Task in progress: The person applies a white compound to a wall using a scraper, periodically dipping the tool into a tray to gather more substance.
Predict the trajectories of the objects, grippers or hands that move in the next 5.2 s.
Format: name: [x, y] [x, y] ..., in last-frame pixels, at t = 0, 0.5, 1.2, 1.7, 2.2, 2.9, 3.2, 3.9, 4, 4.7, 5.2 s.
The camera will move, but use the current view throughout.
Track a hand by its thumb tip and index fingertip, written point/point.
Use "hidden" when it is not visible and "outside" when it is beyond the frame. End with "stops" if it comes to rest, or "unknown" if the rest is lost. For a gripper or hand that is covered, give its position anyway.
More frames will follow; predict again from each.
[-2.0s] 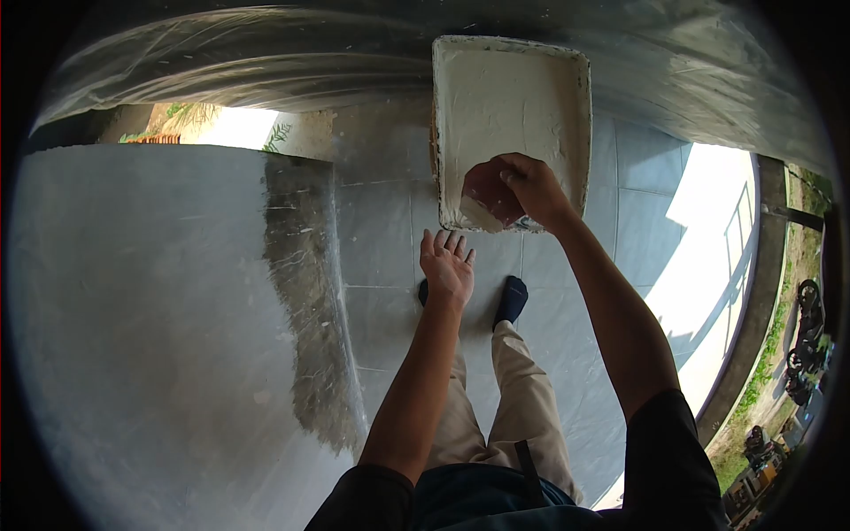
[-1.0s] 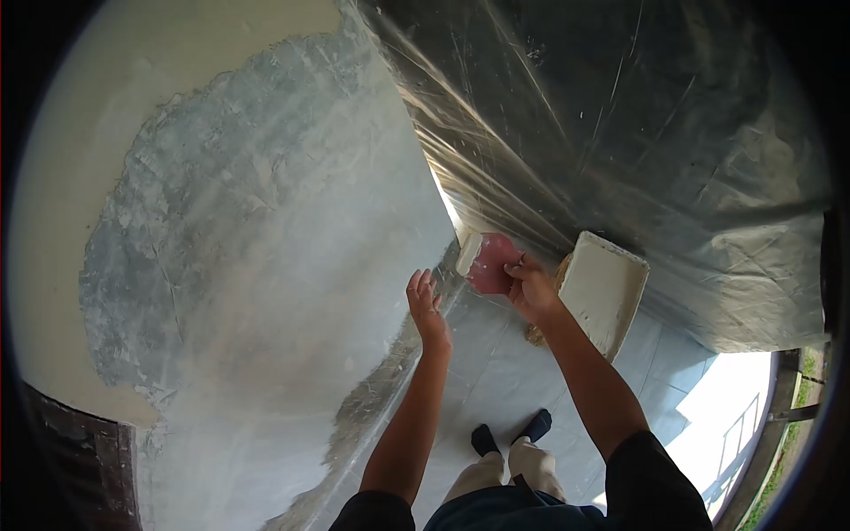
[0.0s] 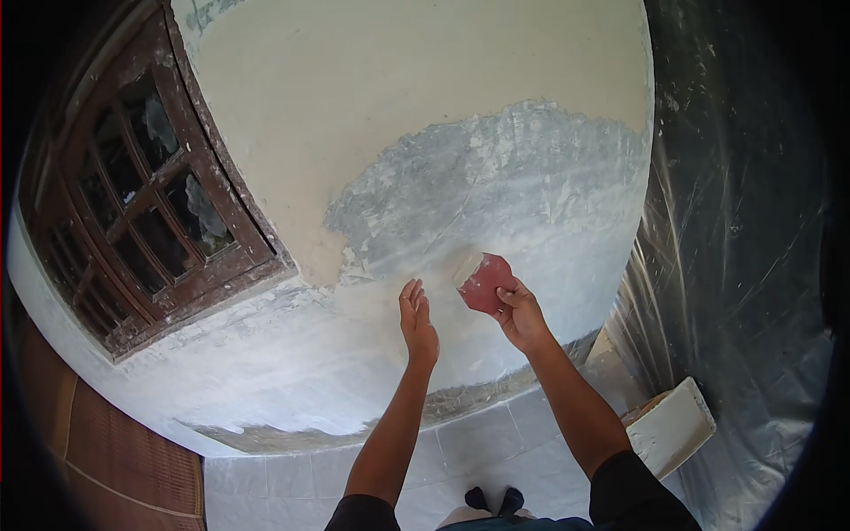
red plastic scraper: [483, 281] [424, 275] [337, 237] [357, 248] [353, 226] [345, 191] [327, 204] [325, 221] [368, 182] [350, 211] [370, 212]
left hand: [420, 297]/[413, 280] [345, 305]/[303, 278] [312, 262]/[264, 227] [314, 264]/[270, 228] [331, 271]/[273, 231] [334, 278]/[272, 230] stops
right hand: [499, 289]/[491, 275] [433, 283]/[429, 266] [358, 264]/[337, 240] [369, 270]/[353, 255] [373, 229]/[364, 187] [352, 195]/[353, 169] [339, 205]/[342, 178] [338, 216]/[337, 193] [367, 187]/[375, 163] [357, 216]/[365, 193] [362, 215]/[381, 193]

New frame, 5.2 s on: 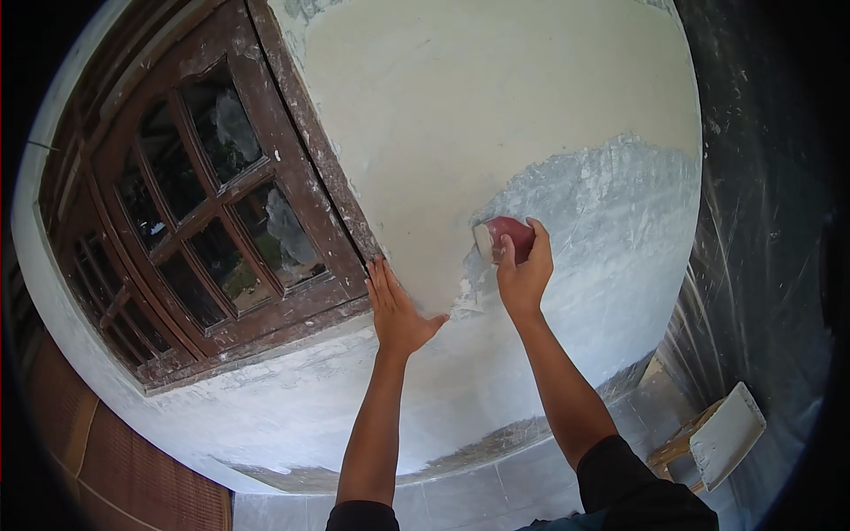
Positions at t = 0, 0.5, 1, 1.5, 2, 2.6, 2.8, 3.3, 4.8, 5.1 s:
red plastic scraper: [503, 240] [446, 286] [468, 228] [500, 203] [459, 234] [461, 238] [474, 221] [446, 272] [472, 222] [489, 237]
right hand: [495, 243]/[515, 221] [460, 284]/[463, 256] [477, 235]/[487, 208] [496, 209]/[510, 185] [466, 240]/[472, 213] [474, 241]/[470, 218] [482, 228]/[483, 208] [461, 261]/[459, 240] [482, 219]/[504, 199] [492, 236]/[514, 222]

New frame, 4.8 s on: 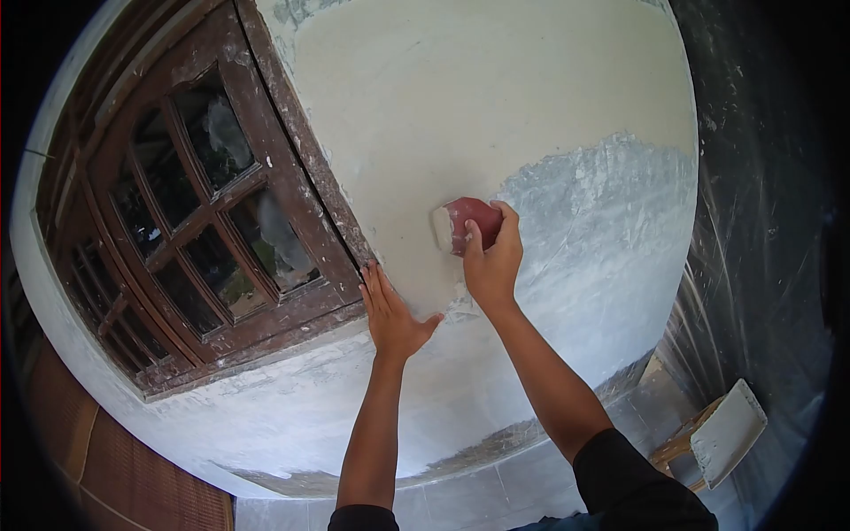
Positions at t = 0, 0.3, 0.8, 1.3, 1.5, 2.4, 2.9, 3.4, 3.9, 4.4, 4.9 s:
red plastic scraper: [465, 226] [483, 240] [460, 238] [479, 210] [462, 221] [449, 252] [437, 287] [447, 233] [487, 186] [456, 258] [462, 261]
right hand: [475, 223]/[497, 202] [485, 239]/[508, 225] [474, 237]/[483, 208] [481, 216]/[485, 186] [477, 219]/[479, 191] [465, 245]/[459, 229] [451, 275]/[443, 266] [461, 228]/[452, 209] [487, 196]/[493, 169] [468, 255]/[484, 230] [476, 259]/[498, 239]

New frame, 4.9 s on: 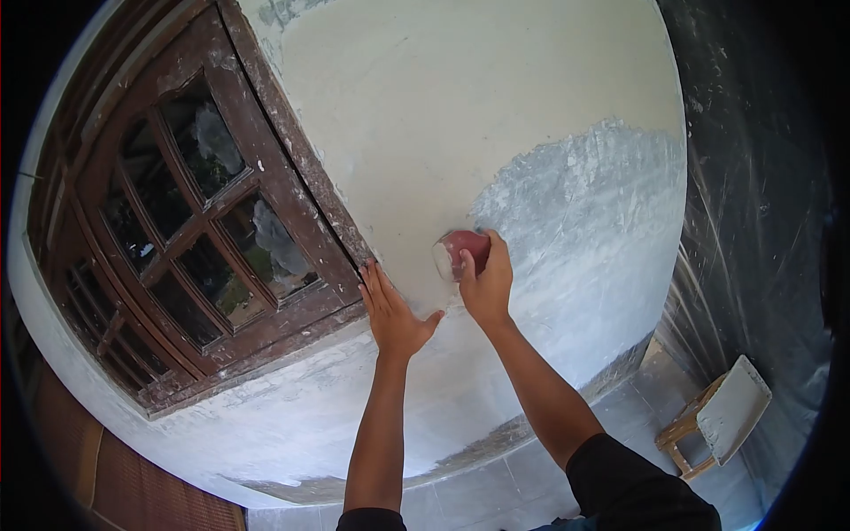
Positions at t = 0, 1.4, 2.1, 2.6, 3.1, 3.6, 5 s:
red plastic scraper: [461, 254] [459, 252] [451, 235] [511, 209] [469, 225] [513, 216] [448, 268]
right hand: [474, 251]/[495, 229] [472, 251]/[489, 226] [468, 233]/[479, 204] [508, 209]/[526, 186] [487, 219]/[502, 190] [509, 218]/[531, 196] [467, 264]/[477, 240]

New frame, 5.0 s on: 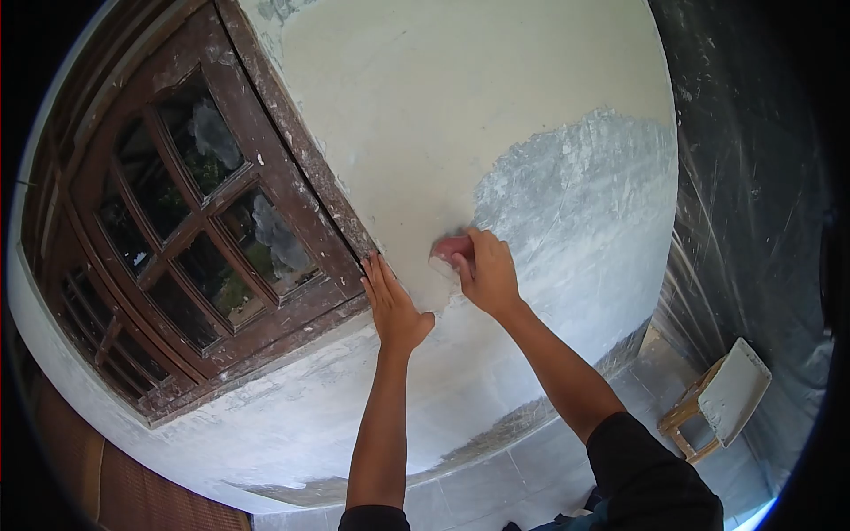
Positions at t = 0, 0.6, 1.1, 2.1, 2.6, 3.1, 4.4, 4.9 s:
red plastic scraper: [450, 256] [446, 290] [496, 257] [493, 229] [450, 278] [503, 244] [647, 310] [733, 341]
left hand: [422, 310]/[378, 256] [421, 311]/[378, 256] [422, 312]/[379, 257] [422, 311]/[378, 257] [423, 310]/[379, 257] [423, 311]/[379, 257] [599, 358]/[603, 324] [688, 368]/[695, 339]
right hand: [470, 251]/[479, 228] [452, 293]/[463, 268] [491, 261]/[508, 243] [491, 231]/[512, 211] [470, 271]/[486, 247] [494, 247]/[515, 231] [658, 309]/[667, 301] [740, 343]/[749, 334]

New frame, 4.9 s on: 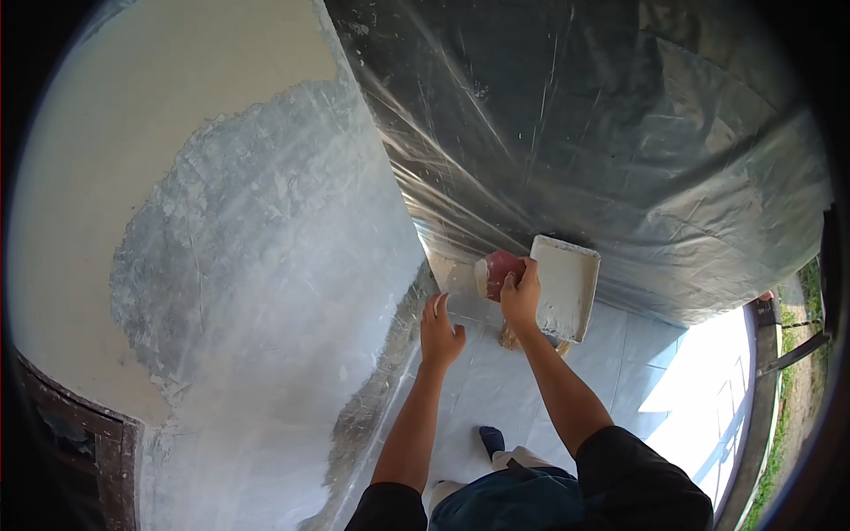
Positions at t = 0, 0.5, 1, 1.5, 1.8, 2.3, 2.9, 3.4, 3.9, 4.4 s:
red plastic scraper: [498, 276] [559, 297] [561, 302] [558, 314] [554, 313] [538, 303] [532, 302] [533, 312] [543, 309] [541, 315]
left hand: [455, 326]/[445, 294] [511, 327]/[511, 300] [512, 330]/[514, 309] [509, 346]/[508, 329] [521, 348]/[514, 340] [515, 324]/[520, 332] [513, 318]/[519, 327] stops
right hand: [510, 274]/[520, 258] [571, 299]/[577, 290] [571, 307]/[573, 299] [568, 316]/[568, 311] [563, 316]/[563, 309] [545, 303]/[541, 297] [540, 300]/[533, 293] [541, 305]/[534, 298] [550, 304]/[545, 296] [550, 307]/[545, 299]

